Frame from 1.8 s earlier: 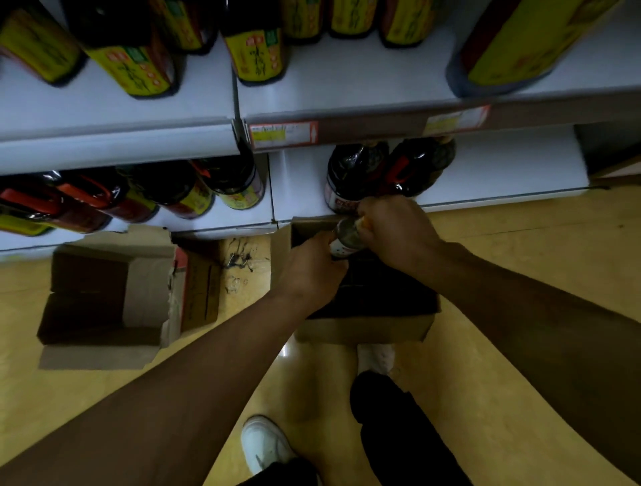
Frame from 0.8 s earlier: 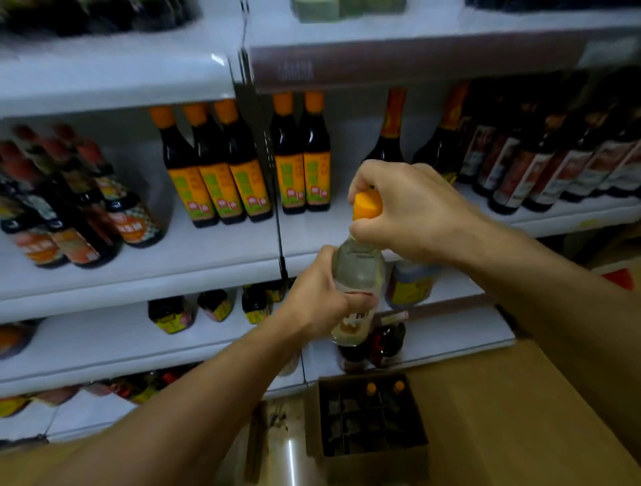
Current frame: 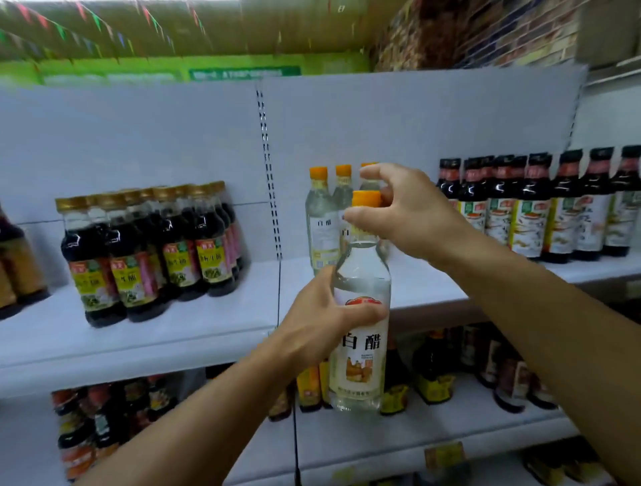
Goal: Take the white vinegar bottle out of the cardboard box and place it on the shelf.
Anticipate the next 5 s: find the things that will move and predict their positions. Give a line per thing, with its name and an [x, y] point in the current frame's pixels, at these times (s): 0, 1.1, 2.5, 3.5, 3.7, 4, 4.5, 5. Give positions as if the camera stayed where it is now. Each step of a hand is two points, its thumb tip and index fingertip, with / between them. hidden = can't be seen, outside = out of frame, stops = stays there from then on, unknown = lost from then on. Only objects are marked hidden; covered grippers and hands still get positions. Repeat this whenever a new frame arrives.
white vinegar bottle with orange cap: [360, 316] [358, 234] [352, 236] [345, 231] [345, 228] [350, 230] stops
left hand: [382, 308]/[367, 279] [396, 212]/[387, 199] [352, 241]/[346, 243] [354, 246]/[354, 247] [365, 246]/[363, 249] [374, 264]/[372, 268] [372, 312]/[369, 315] [366, 452]/[365, 458]
right hand: [342, 209]/[357, 165] [375, 235]/[377, 213] [351, 238]/[354, 224] [360, 243]/[358, 229] [369, 246]/[367, 232] [376, 260]/[371, 246] [368, 312]/[366, 295] [365, 448]/[365, 429]

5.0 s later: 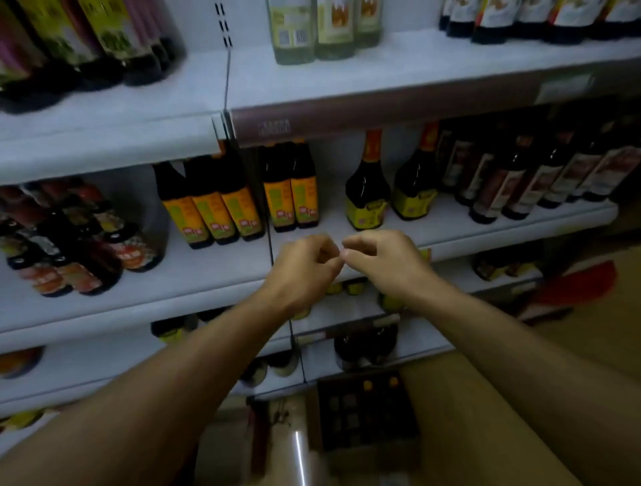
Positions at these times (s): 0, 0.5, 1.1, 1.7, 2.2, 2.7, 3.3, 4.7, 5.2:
white vinegar bottle with orange cap: [368, 390] [368, 390] [368, 390] [369, 383] [370, 378] [372, 358] [369, 283] outside outside
left hand: [343, 250]/[341, 256] [352, 357]/[351, 361] [357, 402]/[357, 399] [359, 397]/[359, 394] [363, 393]/[366, 390] [378, 368]/[372, 344] [395, 299]/[375, 258] outside outside
right hand: [341, 247]/[342, 233] [369, 342]/[369, 335] [370, 390]/[374, 392] [365, 386]/[366, 384] [371, 377]/[373, 378] [373, 353]/[379, 344] [365, 248]/[368, 230] outside outside

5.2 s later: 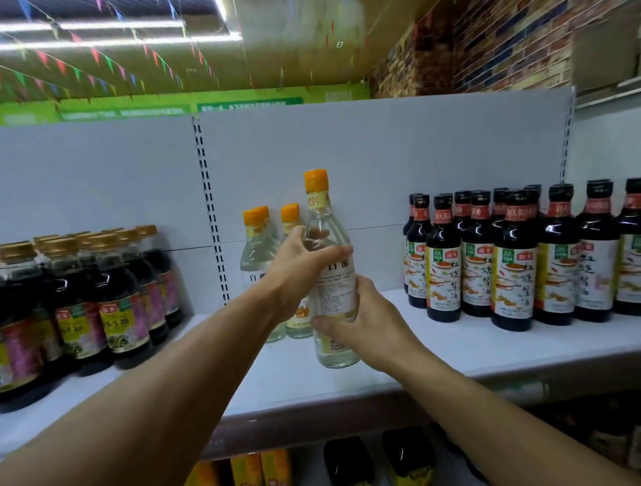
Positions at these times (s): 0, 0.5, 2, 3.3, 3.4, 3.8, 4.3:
white vinegar bottle with orange cap: [330, 279] [340, 281] [358, 281] [345, 273] stops
white vinegar bottle with orange cap: [260, 276] [260, 276] [260, 276] [260, 276] [260, 276] [273, 281] [268, 284]
left hand: [355, 249]/[334, 233] [338, 294]/[328, 262] [371, 310]/[345, 288] [254, 292]/[235, 289] [264, 292]/[235, 279] [283, 296]/[251, 280] [263, 308]/[245, 289]
right hand: [311, 318]/[331, 287] [313, 309]/[343, 286] [358, 302]/[373, 279] [331, 292]/[362, 265] [341, 278]/[372, 252] [293, 299]/[291, 270] [265, 322]/[255, 295]

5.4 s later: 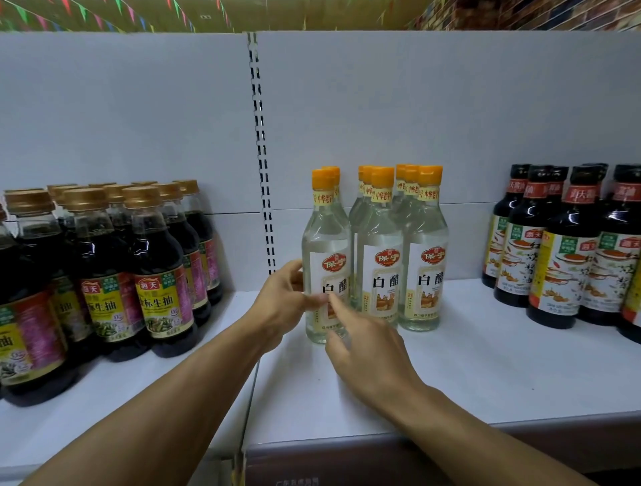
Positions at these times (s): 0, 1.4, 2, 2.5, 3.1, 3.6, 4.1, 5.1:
left hand: [326, 304]/[325, 269] [357, 328]/[353, 294] outside/[367, 428] outside outside outside outside outside
right hand: [330, 324]/[327, 277] [384, 369]/[362, 314] outside/[386, 462] outside outside outside outside outside

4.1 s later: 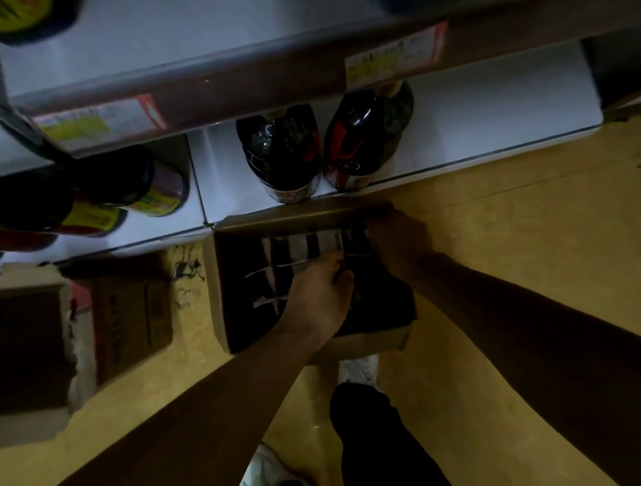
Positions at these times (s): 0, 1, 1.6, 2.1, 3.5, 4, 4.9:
white vinegar bottle with orange cap: [361, 238] [368, 250] hidden hidden hidden hidden hidden
left hand: [347, 267]/[346, 250] [372, 285]/[362, 243] unknown
right hand: [371, 229]/[375, 231] [400, 227]/[402, 221] unknown

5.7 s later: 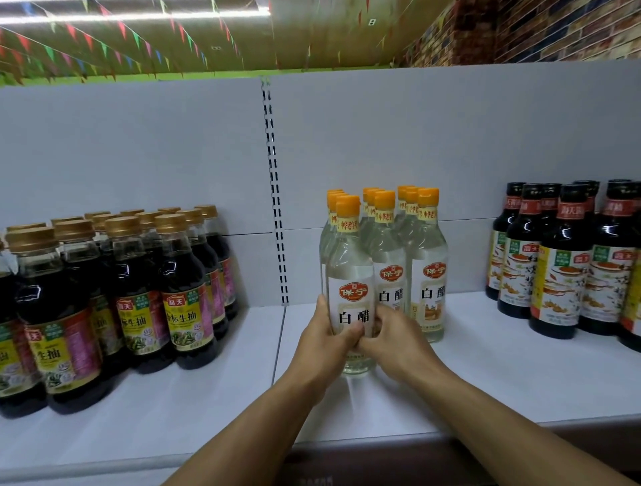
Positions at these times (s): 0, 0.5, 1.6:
right hand: [342, 339]/[351, 320] [339, 339]/[348, 317] [367, 324]/[363, 313]

